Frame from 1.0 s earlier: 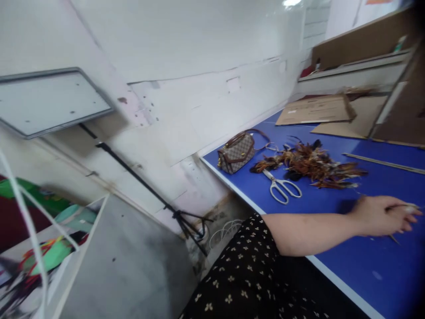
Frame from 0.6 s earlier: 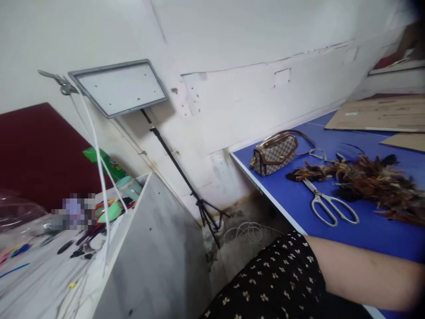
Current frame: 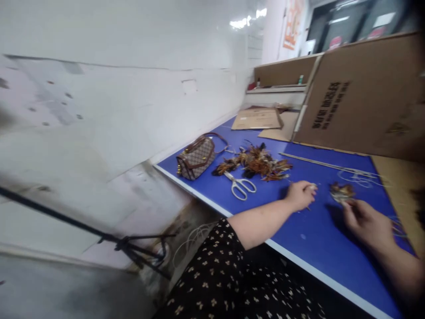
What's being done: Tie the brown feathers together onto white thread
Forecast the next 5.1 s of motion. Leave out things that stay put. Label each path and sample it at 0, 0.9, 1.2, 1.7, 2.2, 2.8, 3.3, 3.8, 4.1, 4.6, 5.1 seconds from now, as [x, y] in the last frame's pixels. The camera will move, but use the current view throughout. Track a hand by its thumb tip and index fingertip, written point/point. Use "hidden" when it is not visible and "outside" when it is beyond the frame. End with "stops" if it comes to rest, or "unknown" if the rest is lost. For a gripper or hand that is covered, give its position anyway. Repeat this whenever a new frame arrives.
small brown feather bundle with white thread: [311, 192] [309, 200] [311, 201] [311, 202] [310, 205] [310, 204] stops
left hand: [313, 188]/[318, 190] [321, 191]/[315, 194] [323, 194]/[314, 197] [325, 197]/[315, 199] [327, 201]/[314, 205] [328, 202]/[315, 204] [324, 198]/[315, 200] stops
right hand: [340, 203]/[345, 207] [323, 195]/[321, 199] [324, 195]/[322, 200] [323, 197]/[319, 197] [321, 198]/[313, 197] [322, 195]/[316, 198] [322, 197]/[315, 190] [320, 197]/[315, 187] [320, 197]/[314, 189] stops

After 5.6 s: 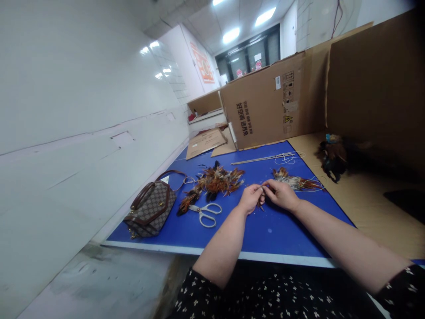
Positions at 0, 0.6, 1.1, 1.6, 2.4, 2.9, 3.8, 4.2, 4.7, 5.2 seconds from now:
left hand: [266, 187]/[264, 190] [255, 180]/[254, 186] [264, 186]/[262, 189] [265, 187]/[262, 191] [265, 188]/[264, 194] [265, 188]/[264, 195] [265, 187]/[263, 193] [264, 188]/[262, 194] [265, 188]/[263, 194] [261, 185]/[261, 190]
right hand: [264, 188]/[263, 188] [265, 183]/[264, 186] [263, 185]/[263, 186] [263, 185]/[264, 187] [265, 186]/[261, 183] [264, 188]/[259, 186] [264, 188]/[259, 183] [263, 190]/[257, 187] [263, 190]/[257, 187] [263, 191]/[256, 182]

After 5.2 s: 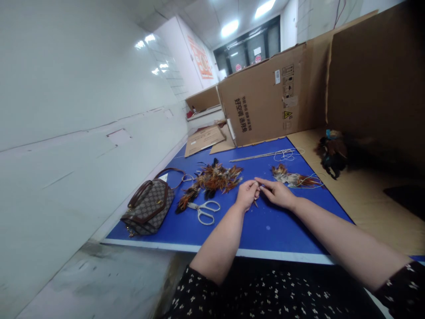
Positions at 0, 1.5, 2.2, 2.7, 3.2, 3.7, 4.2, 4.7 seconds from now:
small brown feather bundle with white thread: [256, 191] [256, 190] [255, 190] [256, 189] [254, 189] [248, 187] [258, 190] [257, 189]
left hand: [260, 182]/[259, 187] [257, 180]/[259, 184] [257, 180]/[258, 183] [258, 180]/[259, 184] [256, 180]/[257, 183] [249, 176]/[250, 180] [261, 182]/[260, 185] unknown
right hand: [261, 188]/[255, 179] [271, 178]/[266, 168] [271, 178]/[266, 168] [260, 189]/[255, 177] [261, 188]/[260, 187] [265, 184]/[262, 184] [265, 186]/[261, 186] [264, 185]/[260, 182]

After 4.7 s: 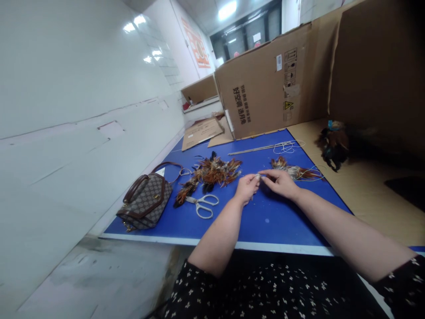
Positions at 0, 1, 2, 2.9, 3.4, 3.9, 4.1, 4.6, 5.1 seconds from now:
small brown feather bundle with white thread: [256, 183] [256, 183] [257, 183] [261, 184] [259, 184] [267, 184] [260, 181] stops
right hand: [263, 178]/[259, 175] [263, 178]/[260, 175] [263, 180]/[261, 177] [266, 178]/[262, 181] [265, 178]/[258, 173] [265, 177]/[261, 175] [264, 174]/[264, 177] [262, 182]/[262, 184] [263, 183]/[262, 185]

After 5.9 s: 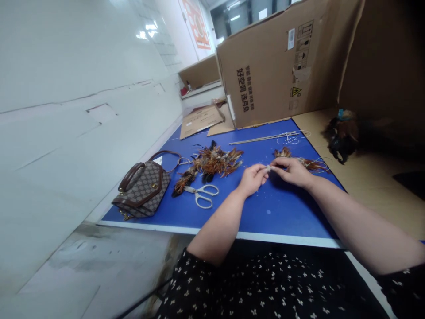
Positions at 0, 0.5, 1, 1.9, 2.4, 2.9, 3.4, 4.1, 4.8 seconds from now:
left hand: [269, 170]/[268, 173] [267, 165]/[265, 168] [261, 163]/[262, 164] [260, 163]/[260, 168] unknown
right hand: [271, 169]/[270, 171] [268, 174]/[268, 176] [265, 173]/[265, 177] [264, 173]/[261, 176] [268, 175]/[268, 178] [268, 175]/[269, 178] [272, 173]/[273, 176] [266, 173]/[269, 178] [270, 172]/[272, 176]

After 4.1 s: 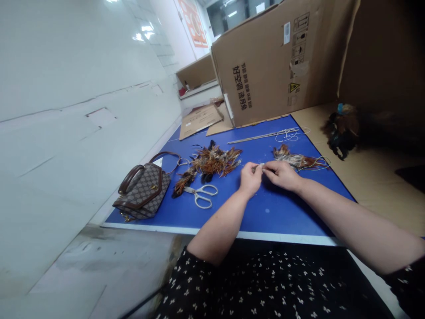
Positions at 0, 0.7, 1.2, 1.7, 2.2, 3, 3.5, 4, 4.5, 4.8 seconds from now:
left hand: [264, 165]/[260, 168] [264, 173]/[265, 176] [263, 164]/[259, 168] unknown
right hand: [264, 171]/[268, 177] [269, 171]/[270, 175] [263, 170]/[268, 175] [261, 170]/[266, 176] [262, 170]/[262, 170] [260, 171]/[262, 174] stops

